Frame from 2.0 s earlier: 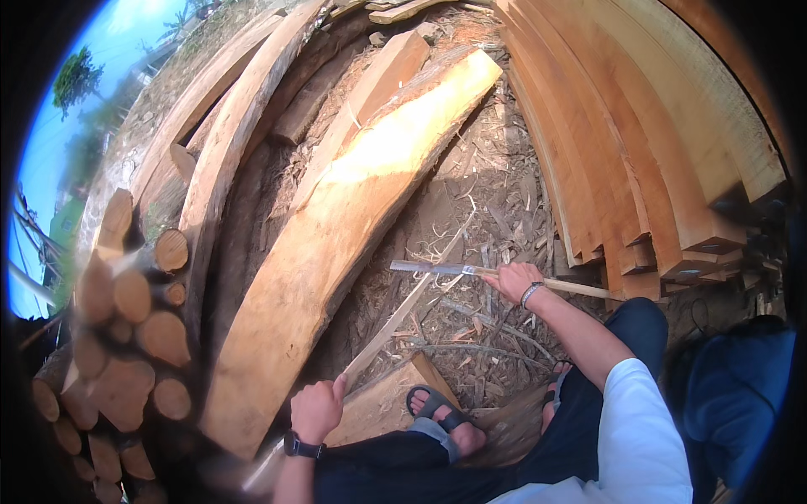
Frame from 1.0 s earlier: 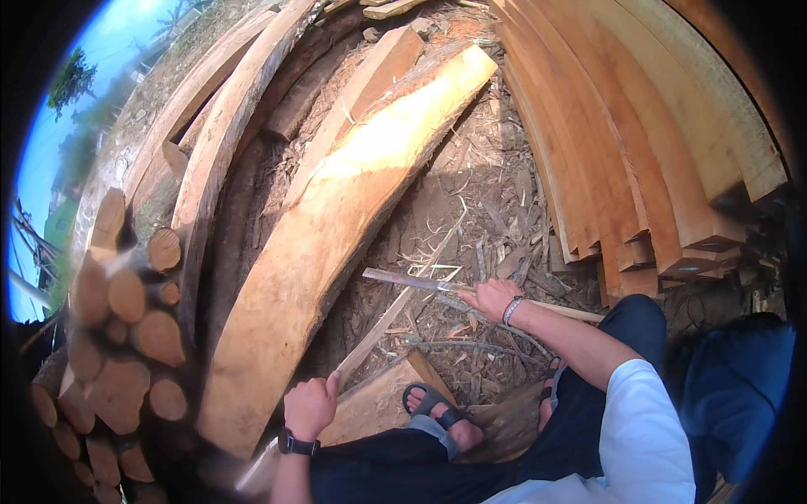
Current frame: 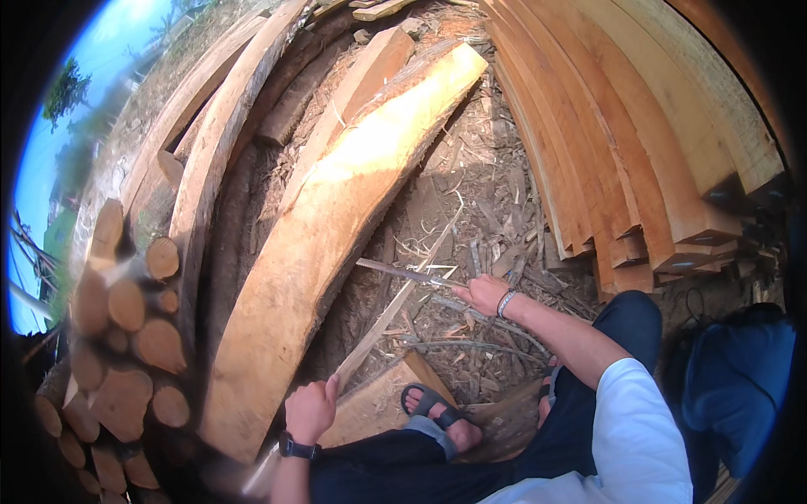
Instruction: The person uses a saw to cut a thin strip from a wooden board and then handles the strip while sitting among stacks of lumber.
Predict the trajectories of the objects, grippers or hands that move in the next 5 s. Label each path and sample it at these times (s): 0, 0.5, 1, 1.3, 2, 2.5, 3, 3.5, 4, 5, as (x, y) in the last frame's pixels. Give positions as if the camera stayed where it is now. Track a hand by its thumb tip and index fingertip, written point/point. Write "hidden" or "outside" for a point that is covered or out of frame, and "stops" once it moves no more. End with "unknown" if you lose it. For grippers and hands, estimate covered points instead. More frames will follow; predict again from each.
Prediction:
hand saw with long wooden handle: (453, 286) (472, 265) (455, 277) (469, 264) (435, 307) (428, 314) (420, 304) (413, 253) (413, 254) (411, 274)
long thin tapered wood strip: (383, 321) (383, 321) (379, 319) (379, 317) (367, 320) (359, 323) (356, 296) (341, 244) (343, 241) (329, 257)
left hand: (335, 379)/(326, 399) (333, 379)/(326, 399) (331, 377)/(326, 398) (334, 375)/(323, 396) (341, 367)/(324, 380) (337, 369)/(320, 381) (333, 367)/(314, 375) (336, 345)/(310, 347) (332, 351)/(306, 348) (328, 358)/(307, 357)
right hand: (452, 292)/(475, 299) (471, 272)/(495, 281) (454, 284)/(480, 293) (470, 269)/(494, 281) (433, 315)/(463, 312) (427, 321)/(453, 314) (421, 313)/(448, 304) (416, 268)/(446, 257) (416, 266)/(446, 256) (415, 286)/(442, 278)

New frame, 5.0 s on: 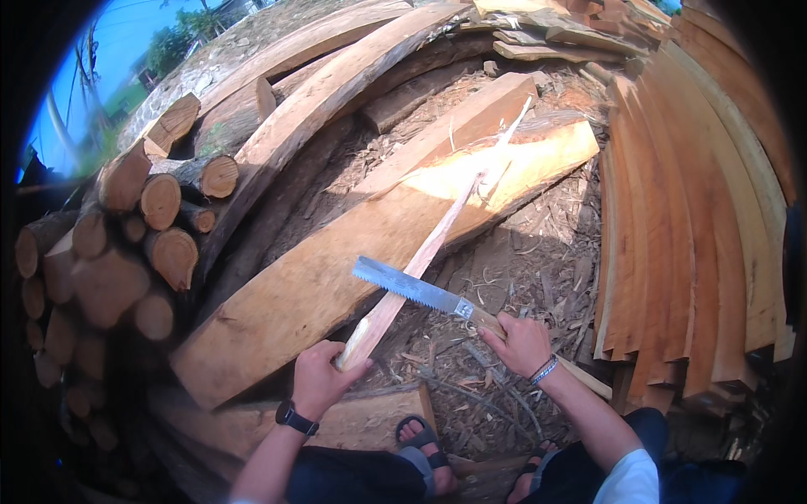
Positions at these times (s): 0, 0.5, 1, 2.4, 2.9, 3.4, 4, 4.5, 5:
hand saw with long wooden handle: (482, 319) (485, 312) (483, 314) (477, 318) (472, 328) (483, 313) (494, 302) (505, 290) (498, 292)
long thin tapered wood strip: (415, 267) (411, 271) (408, 277) (412, 284) (412, 286) (407, 299) (411, 290) stops
left hand: (368, 364)/(344, 352) (365, 363)/(348, 356) (361, 364)/(350, 362) (365, 367)/(354, 369) (364, 368)/(354, 366) (364, 369)/(353, 366) (361, 371)/(350, 369) stops
right hand: (482, 331)/(507, 334) (485, 326)/(510, 327) (483, 326)/(510, 328) (481, 329)/(508, 327) (473, 340)/(499, 334) (482, 328)/(507, 326) (495, 314)/(519, 316) (503, 304)/(524, 311) (499, 307)/(521, 312)

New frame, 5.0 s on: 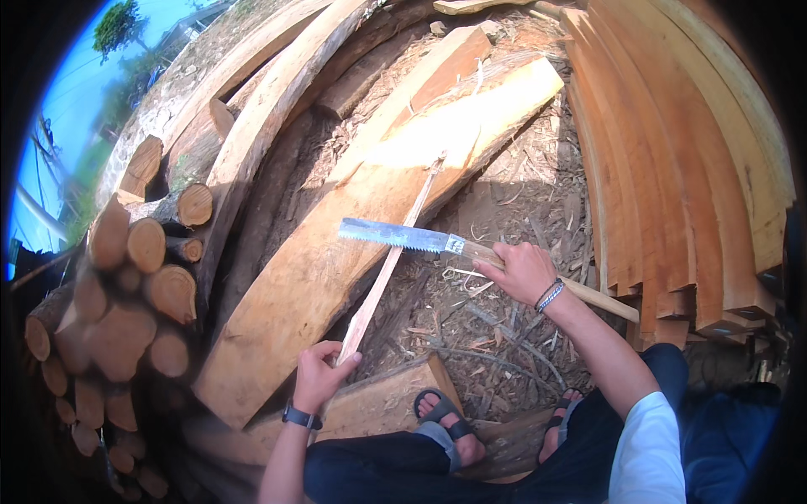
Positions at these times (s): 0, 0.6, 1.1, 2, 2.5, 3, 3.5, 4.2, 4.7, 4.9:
hand saw with long wooden handle: (475, 251) (483, 239) (492, 223) (507, 217) (476, 298) (510, 277) (518, 357) stops
long thin tapered wood strip: (387, 267) (391, 265) (392, 265) (399, 262) (377, 270) (374, 288) (432, 323) (426, 333) stops
left hand: (358, 358)/(342, 355) (358, 362)/(347, 357) (355, 363)/(343, 356) (356, 365)/(345, 356) (334, 348)/(346, 362) (327, 352)/(342, 368) (355, 372)/(342, 396) (349, 379)/(335, 403) (350, 372)/(324, 389) (349, 371)/(323, 386)
right hand: (477, 266)/(503, 266) (483, 255)/(511, 255) (489, 238)/(514, 246) (504, 228)/(524, 244) (472, 311)/(487, 299) (493, 294)/(499, 266) (523, 265)/(531, 242) (510, 289)/(531, 266) (519, 287)/(538, 272) (515, 284)/(536, 271)

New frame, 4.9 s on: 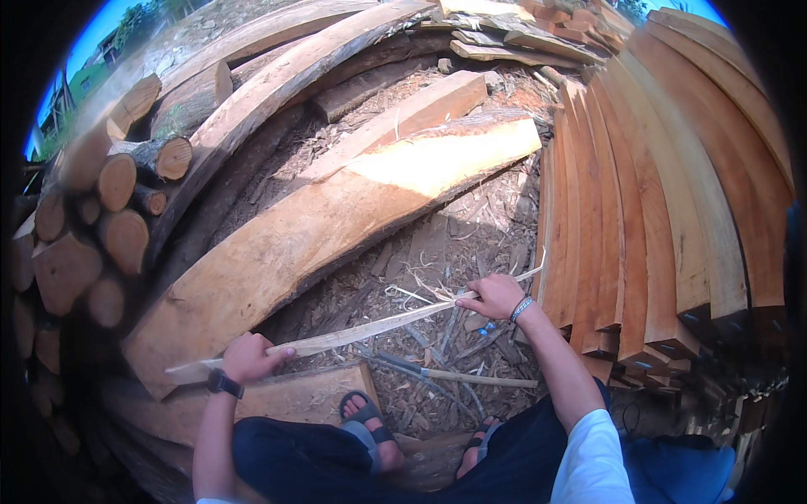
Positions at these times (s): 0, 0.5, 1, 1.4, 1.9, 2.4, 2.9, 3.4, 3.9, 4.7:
long thin tapered wood strip: (368, 330) (360, 333) (359, 334) (362, 333) (363, 333) (375, 326) (369, 327) (356, 294) (359, 298) (343, 260)
left hand: (293, 352)/(262, 363) (295, 354)/(259, 368) (300, 356)/(266, 368) (301, 356)/(269, 369) (303, 357)/(270, 368) (291, 357)/(262, 368) (281, 356)/(254, 364) (284, 341)/(258, 360) (289, 341)/(263, 360) (282, 318)/(257, 341)
right hand: (459, 303)/(479, 297) (448, 311)/(468, 309) (448, 312)/(468, 312) (448, 311)/(468, 311) (447, 309)/(467, 311) (457, 293)/(480, 293) (453, 290)/(465, 292) (462, 365)/(470, 357) (458, 384)/(462, 372) (444, 381)/(448, 375)

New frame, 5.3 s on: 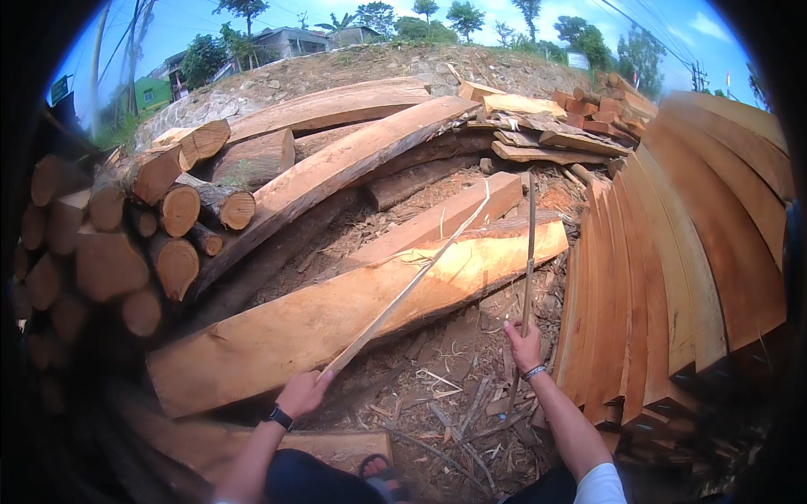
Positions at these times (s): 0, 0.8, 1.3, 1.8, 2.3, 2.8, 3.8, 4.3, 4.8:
hand saw with long wooden handle: (527, 296) (538, 323) (521, 330) (525, 329) (486, 330) (470, 345) (437, 384) (436, 390) (441, 373)
long thin tapered wood strip: (385, 314) (426, 396) (417, 404) (438, 394) (415, 400) (397, 388) (396, 395) (395, 404) (395, 409)
left hand: (331, 371)/(320, 387) (356, 440)/(343, 433) (347, 453)/(343, 435) (435, 423)/(426, 407) (414, 411)/(395, 421) (400, 396)/(383, 412) (402, 400)/(385, 416) (403, 402)/(398, 403) (402, 416)/(383, 424)
right hand: (505, 323)/(509, 326) (503, 338)/(499, 346) (479, 356)/(478, 360) (479, 358)/(479, 362) (462, 365)/(463, 359) (495, 379)/(502, 381) (467, 409)/(484, 409) (460, 415)/(479, 414) (458, 403)/(475, 393)

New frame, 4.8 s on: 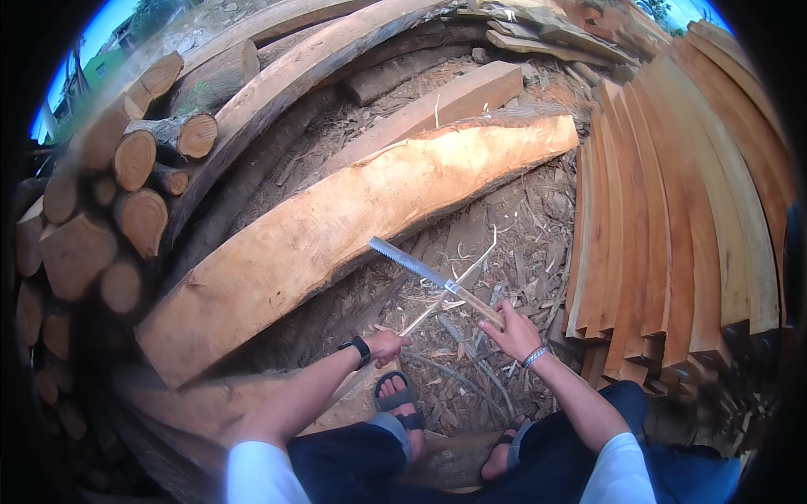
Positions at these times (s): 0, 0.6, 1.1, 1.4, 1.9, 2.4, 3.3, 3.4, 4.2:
hand saw with long wooden handle: (469, 299) (452, 319) (461, 315) (463, 316) (462, 319) (428, 304) (400, 325) (390, 331) (414, 322)
long thin tapered wood strip: (406, 333) (421, 354) (403, 357) (386, 363) (390, 360) (323, 350) (239, 327) stops
left hand: (415, 341)/(395, 353) (432, 360)/(408, 370) (396, 372)/(385, 350) (328, 395)/(336, 409) (310, 370)/(336, 362) (147, 407)/(169, 353) (70, 392)/(104, 374) (72, 390)/(107, 371) (74, 436)/(100, 399)
right hand: (481, 325)/(499, 311) (469, 340)/(489, 332) (476, 335)/(496, 327) (477, 336)/(496, 329) (476, 338)/(496, 330) (433, 335)/(445, 328) (438, 363)/(438, 346) (432, 367)/(433, 350) (433, 356)/(443, 351)

